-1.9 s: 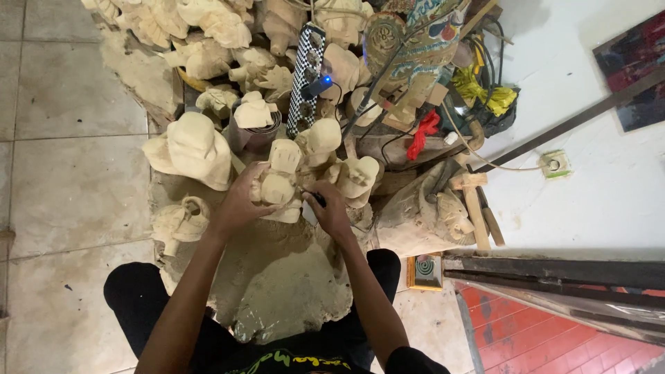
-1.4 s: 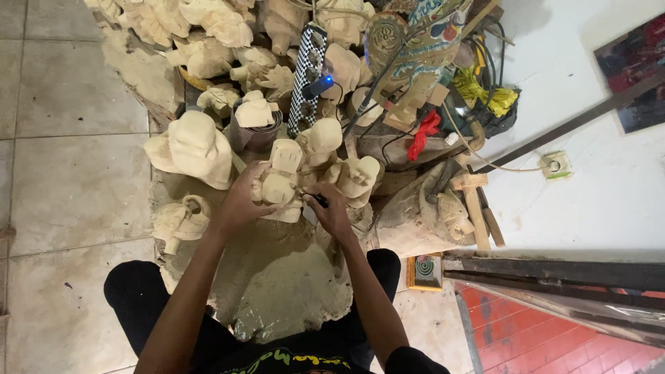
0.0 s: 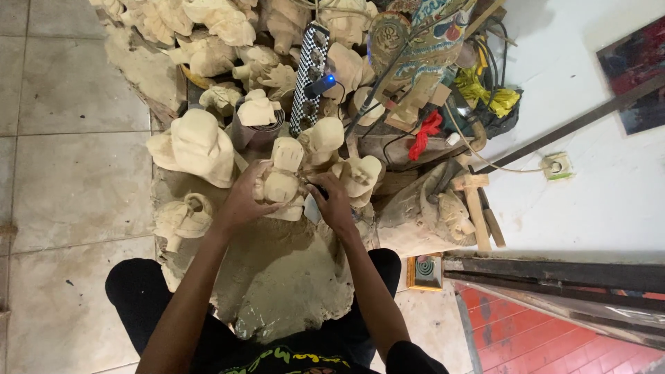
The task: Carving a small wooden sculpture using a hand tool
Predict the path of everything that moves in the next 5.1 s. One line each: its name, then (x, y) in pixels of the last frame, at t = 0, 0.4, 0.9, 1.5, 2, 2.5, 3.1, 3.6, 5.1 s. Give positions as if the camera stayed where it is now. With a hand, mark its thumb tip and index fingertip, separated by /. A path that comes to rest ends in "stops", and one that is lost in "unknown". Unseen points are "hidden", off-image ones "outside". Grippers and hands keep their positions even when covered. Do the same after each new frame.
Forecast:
right hand: (308, 183)/(308, 178) (304, 187)/(306, 184) (301, 193)/(303, 189) (300, 190)/(302, 188) (301, 193)/(304, 191) (300, 192)/(302, 189) (301, 181)/(303, 179) (301, 184)/(303, 183) (294, 192)/(295, 188)

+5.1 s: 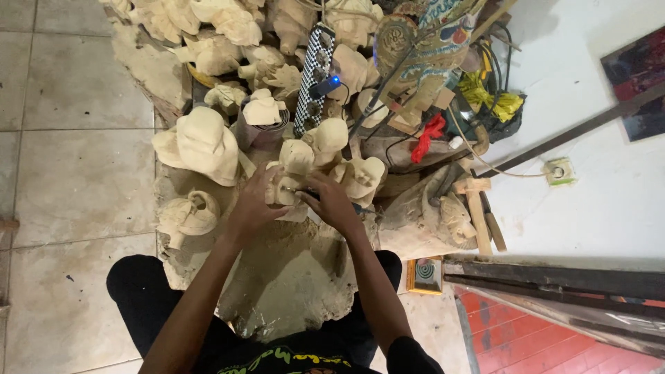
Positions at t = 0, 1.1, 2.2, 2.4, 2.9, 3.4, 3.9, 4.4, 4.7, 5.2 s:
black handheld rotary carving tool: (311, 193) (314, 198) (310, 202) (310, 203) (309, 205) (308, 206) (313, 203) (308, 204) stops

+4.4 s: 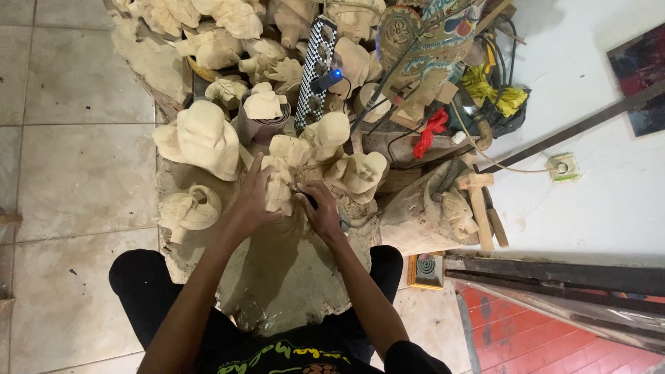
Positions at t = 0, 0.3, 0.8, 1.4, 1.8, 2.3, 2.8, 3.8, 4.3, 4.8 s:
black handheld rotary carving tool: (310, 198) (308, 199) (307, 202) (310, 201) (319, 192) (327, 186) (331, 189) (328, 191) (331, 202) (327, 201)
left hand: (286, 212)/(278, 167) (289, 217)/(279, 169) (286, 216)/(276, 168) (286, 215)/(277, 167) (290, 214)/(279, 170) (289, 226)/(270, 176) (294, 222)/(276, 178) (301, 216)/(277, 171) (299, 220)/(279, 176) (297, 221)/(273, 176)
right hand: (298, 191)/(298, 185) (297, 193)/(297, 187) (296, 196)/(296, 193) (299, 194)/(298, 191) (306, 185)/(309, 187) (321, 198)/(327, 178) (324, 198)/(326, 177) (328, 216)/(334, 174) (326, 214)/(330, 195) (330, 216)/(335, 191)

